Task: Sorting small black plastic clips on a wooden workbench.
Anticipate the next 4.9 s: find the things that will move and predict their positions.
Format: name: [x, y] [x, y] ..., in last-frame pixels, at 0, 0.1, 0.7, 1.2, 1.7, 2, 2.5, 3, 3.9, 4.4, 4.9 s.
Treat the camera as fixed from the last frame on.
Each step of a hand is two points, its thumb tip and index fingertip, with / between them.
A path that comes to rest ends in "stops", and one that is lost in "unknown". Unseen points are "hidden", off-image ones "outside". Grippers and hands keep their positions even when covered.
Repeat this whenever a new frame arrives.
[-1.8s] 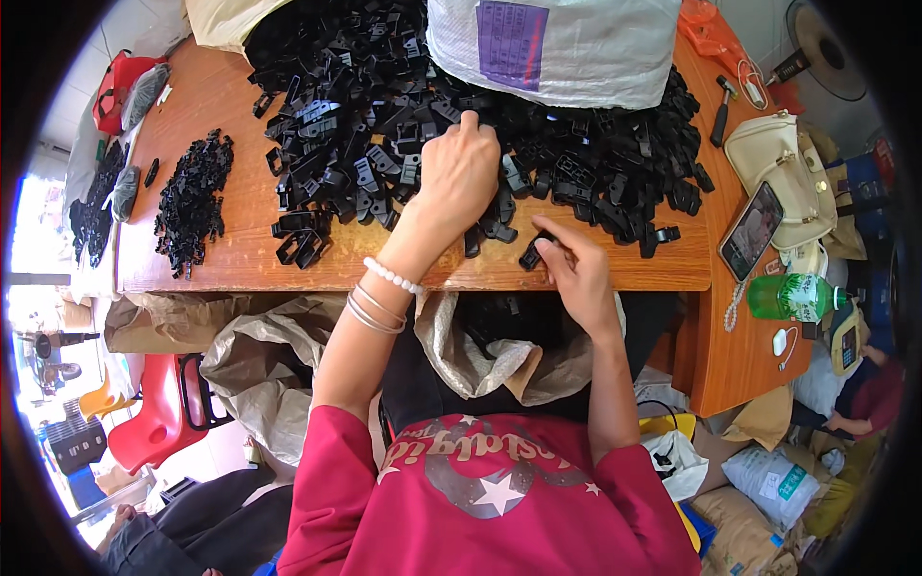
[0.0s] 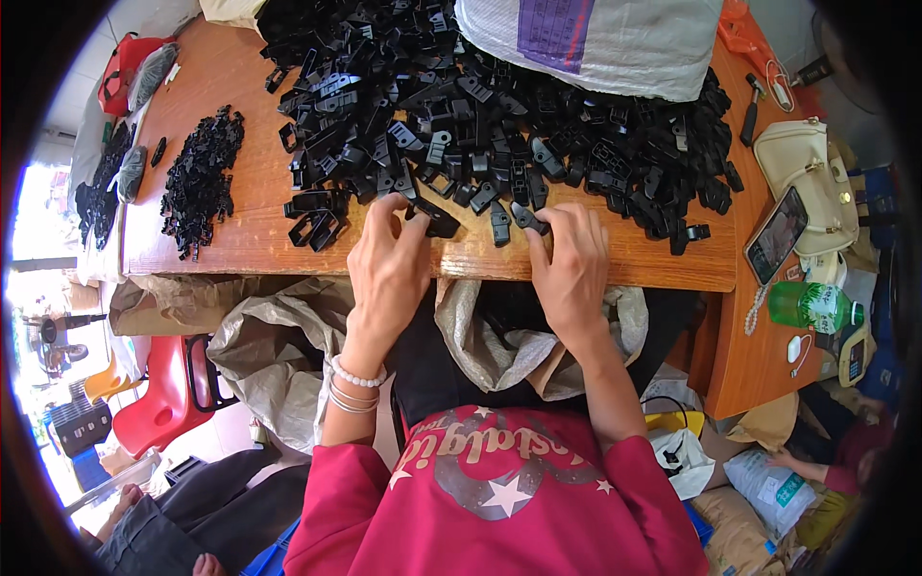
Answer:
black plastic clip lever: [527, 219] [530, 223] [504, 267] hidden hidden hidden hidden hidden hidden hidden hidden
black plastic clip frame: [434, 217] [456, 229] [483, 270] hidden hidden hidden hidden hidden hidden hidden hidden
black plastic clip lever: [500, 223] [500, 223] [500, 223] [500, 223] [519, 218] [526, 248] [506, 274] hidden hidden hidden hidden
black plastic clip frame: hidden hidden hidden [409, 188] [426, 218] [469, 259] [483, 273] hidden hidden hidden hidden
black plastic clip frame: hidden hidden hidden [425, 192] [425, 192] [425, 192] [425, 192] [434, 194] [482, 261] [479, 260] hidden
left hand: [423, 238]/[425, 223] [457, 254]/[440, 240] [490, 288]/[489, 252] [433, 205]/[411, 185] [407, 223]/[422, 202] [479, 282]/[477, 238] [495, 293]/[502, 260] [443, 219]/[435, 197] [497, 280]/[495, 250] [501, 280]/[501, 258] [500, 222]/[499, 181]
right hand: [541, 229]/[543, 212] [537, 240]/[547, 227] [510, 283]/[510, 251] [521, 271]/[520, 255] [533, 246]/[526, 227] [536, 263]/[541, 239] [512, 289]/[506, 262] [544, 245]/[538, 230] [512, 272]/[526, 242] [511, 273]/[515, 254] [531, 267]/[521, 249]

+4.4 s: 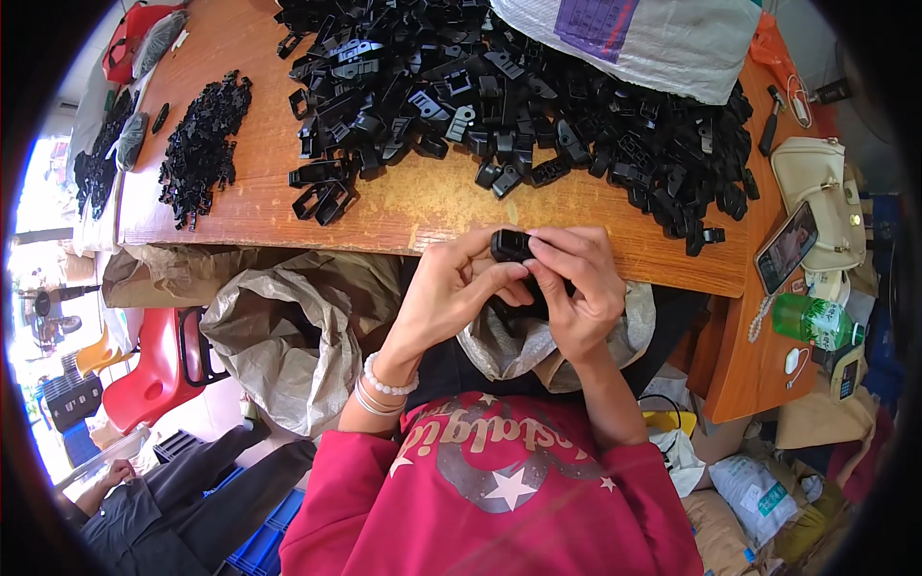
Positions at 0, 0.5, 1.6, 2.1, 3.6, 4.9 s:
black plastic clip frame: [506, 180] [506, 180] [525, 215] hidden hidden hidden
black plastic clip lever: hidden hidden [505, 176] [505, 176] [514, 225] hidden
black plastic clip frame: hidden hidden [481, 168] [481, 168] [492, 229] hidden
black plastic clip frame: hidden hidden hidden hidden [460, 155] [489, 209]
left hand: [516, 267]/[517, 244] [519, 207]/[521, 164] [525, 235]/[525, 203] [514, 235]/[510, 196] [498, 247]/[501, 206] [494, 224]/[483, 199]
right hand: [528, 260]/[535, 241] [547, 255]/[539, 236] [550, 231]/[542, 205] [544, 261]/[539, 239] [519, 237]/[523, 213] [532, 174]/[545, 164]

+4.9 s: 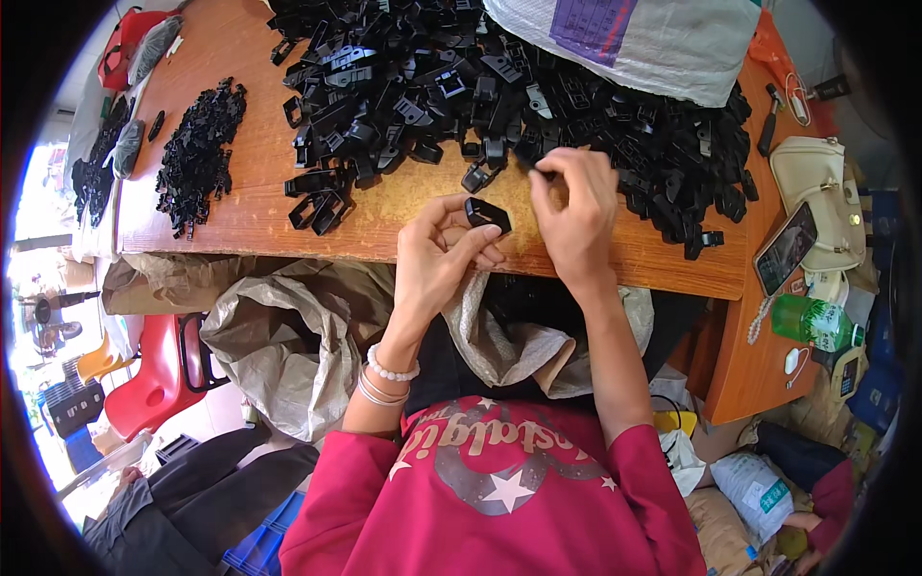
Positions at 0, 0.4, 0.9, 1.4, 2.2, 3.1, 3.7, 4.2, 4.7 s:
black plastic clip frame: [478, 176] [478, 176] [478, 176] [499, 205] [499, 227] [522, 255] hidden hidden hidden
black plastic clip lever: hidden hidden hidden [557, 167] [580, 182] [538, 252] hidden hidden hidden
black plastic clip frame: hidden hidden hidden [495, 164] [495, 164] [495, 164] [505, 208] [498, 225] [510, 237]
black plastic clip lever: hidden hidden hidden hidden [549, 143] [549, 143] [555, 165] [528, 220] [531, 235]
left hand: [492, 231]/[481, 205] [493, 234]/[491, 207] [505, 226]/[492, 194] [500, 231]/[502, 206] [505, 242]/[495, 213] [510, 237]/[513, 208] [490, 220]/[491, 205] [490, 236]/[489, 203] [505, 240]/[505, 205]
right hand: [531, 180]/[544, 170] [519, 235]/[521, 220] [533, 256]/[525, 233] [554, 189]/[560, 167] [553, 205]/[564, 184] [538, 262]/[533, 234] [548, 172]/[558, 154] [532, 237]/[541, 216] [530, 250]/[530, 225]

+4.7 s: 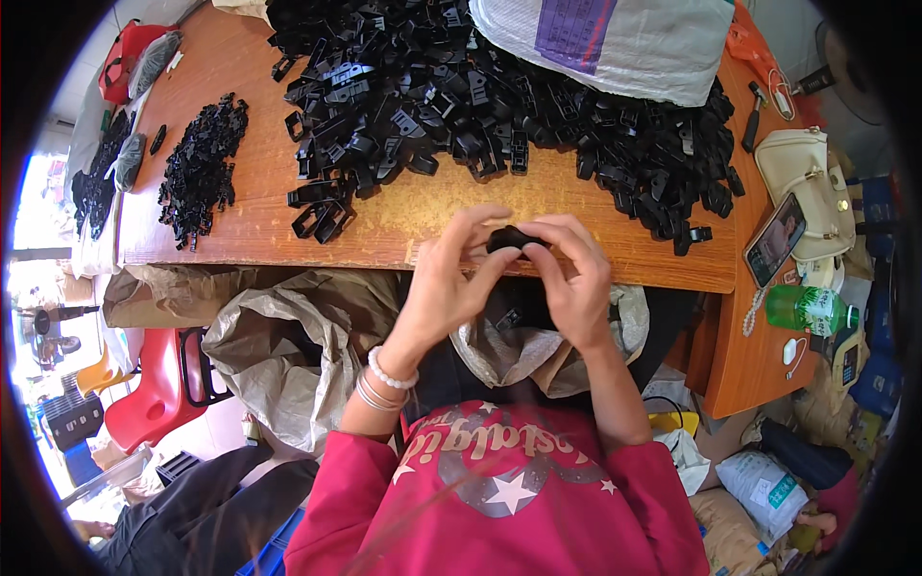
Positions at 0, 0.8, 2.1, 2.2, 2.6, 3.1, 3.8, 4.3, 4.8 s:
black plastic clip frame: hidden hidden [465, 181] [470, 179] [482, 212] [499, 223] hidden hidden hidden
black plastic clip lever: hidden hidden hidden [530, 151] [557, 185] [519, 226] hidden hidden hidden
black plastic clip lever: hidden hidden hidden hidden [508, 159] [508, 159] [509, 157] [497, 180] [515, 208]
black plastic clip frame: hidden hidden hidden hidden [461, 149] [461, 149] [459, 145] [478, 200] [491, 212]
left hand: [499, 244]/[498, 210] [478, 226]/[470, 200] [489, 172]/[478, 180] [491, 170]/[481, 178] [496, 214]/[476, 201] [509, 240]/[509, 218] [475, 163]/[463, 161] [487, 211]/[467, 182] [501, 228]/[494, 192]
right hand: [523, 252]/[522, 229] [535, 192]/[539, 181] [539, 177]/[537, 164] [534, 164]/[539, 150] [552, 205]/[563, 179] [526, 241]/[526, 213] [512, 176]/[529, 166] [518, 192]/[513, 169] [515, 216]/[512, 191]

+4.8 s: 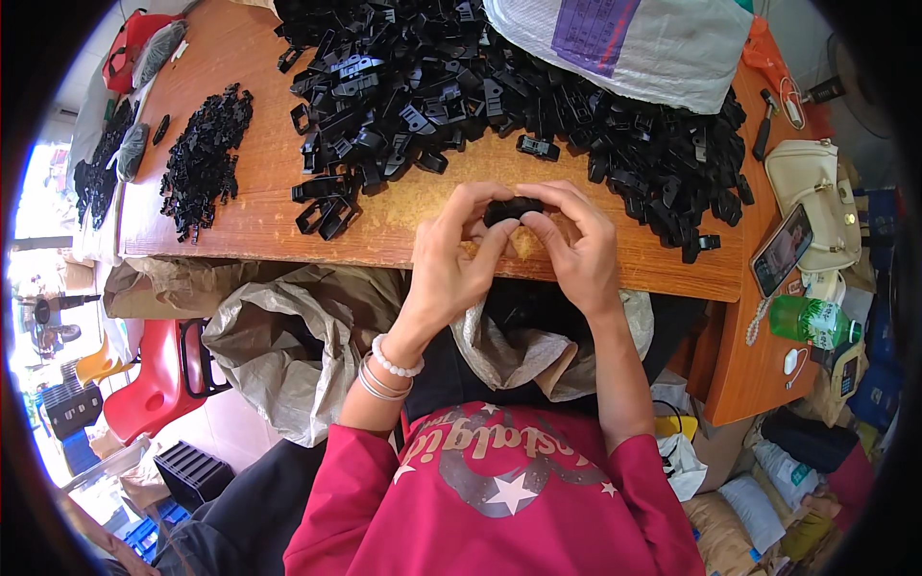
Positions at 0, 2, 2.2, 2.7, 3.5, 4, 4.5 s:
black plastic clip frame: hidden hidden hidden hidden [528, 224] [525, 233] [529, 251]
black plastic clip lever: hidden hidden hidden hidden [552, 220] [542, 237] [550, 252]
left hand: [510, 229]/[504, 192] [481, 90]/[466, 62] [514, 94]/[500, 75] [535, 201]/[521, 170] [540, 244]/[531, 198] [530, 255]/[535, 228] [532, 269]/[539, 228]
right hand: [525, 217]/[522, 192] [543, 190]/[543, 170] [538, 131]/[547, 96] [549, 190]/[545, 156] [549, 232]/[560, 199] [559, 249]/[556, 227] [548, 264]/[552, 232]

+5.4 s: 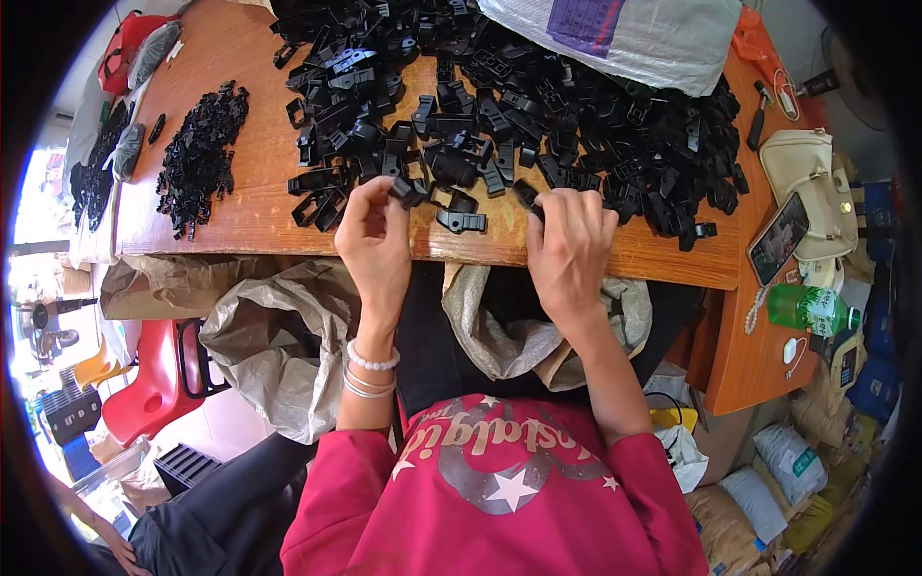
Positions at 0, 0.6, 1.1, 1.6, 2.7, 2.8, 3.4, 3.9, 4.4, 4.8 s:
black plastic clip frame: [406, 192] [474, 245] [491, 265] hidden hidden hidden hidden hidden hidden hidden
black plastic clip lever: [527, 196] [495, 235] [511, 262] hidden hidden hidden hidden hidden hidden hidden
black plastic clip frame: [461, 220] [461, 220] [461, 220] [470, 221] [474, 255] [475, 256] [491, 260] hidden hidden hidden
black plastic clip lever: hidden hidden hidden [561, 188] [516, 225] [504, 242] [513, 252] hidden hidden hidden
black plastic clip lever: hidden hidden hidden hidden [528, 183] [528, 183] [528, 183] [528, 183] [516, 229] [503, 248]
black plastic clip frame: hidden hidden hidden hidden [449, 205] [449, 205] [449, 205] [449, 206] [461, 245] [478, 250]
left hand: [401, 197]/[396, 181] [469, 245]/[485, 227] [498, 281]/[499, 231] [465, 240]/[465, 212] [481, 275]/[470, 248] [484, 277]/[476, 251] [500, 275]/[503, 239] [448, 231]/[445, 214] [484, 256]/[462, 213] [490, 264]/[487, 231]
right hand: [540, 216]/[545, 198] [512, 256]/[516, 237] [517, 276]/[520, 241] [570, 209]/[568, 195] [523, 242]/[527, 220] [515, 253]/[518, 232] [515, 267]/[513, 239] [547, 216]/[538, 194] [514, 250]/[530, 231] [513, 265]/[511, 243]

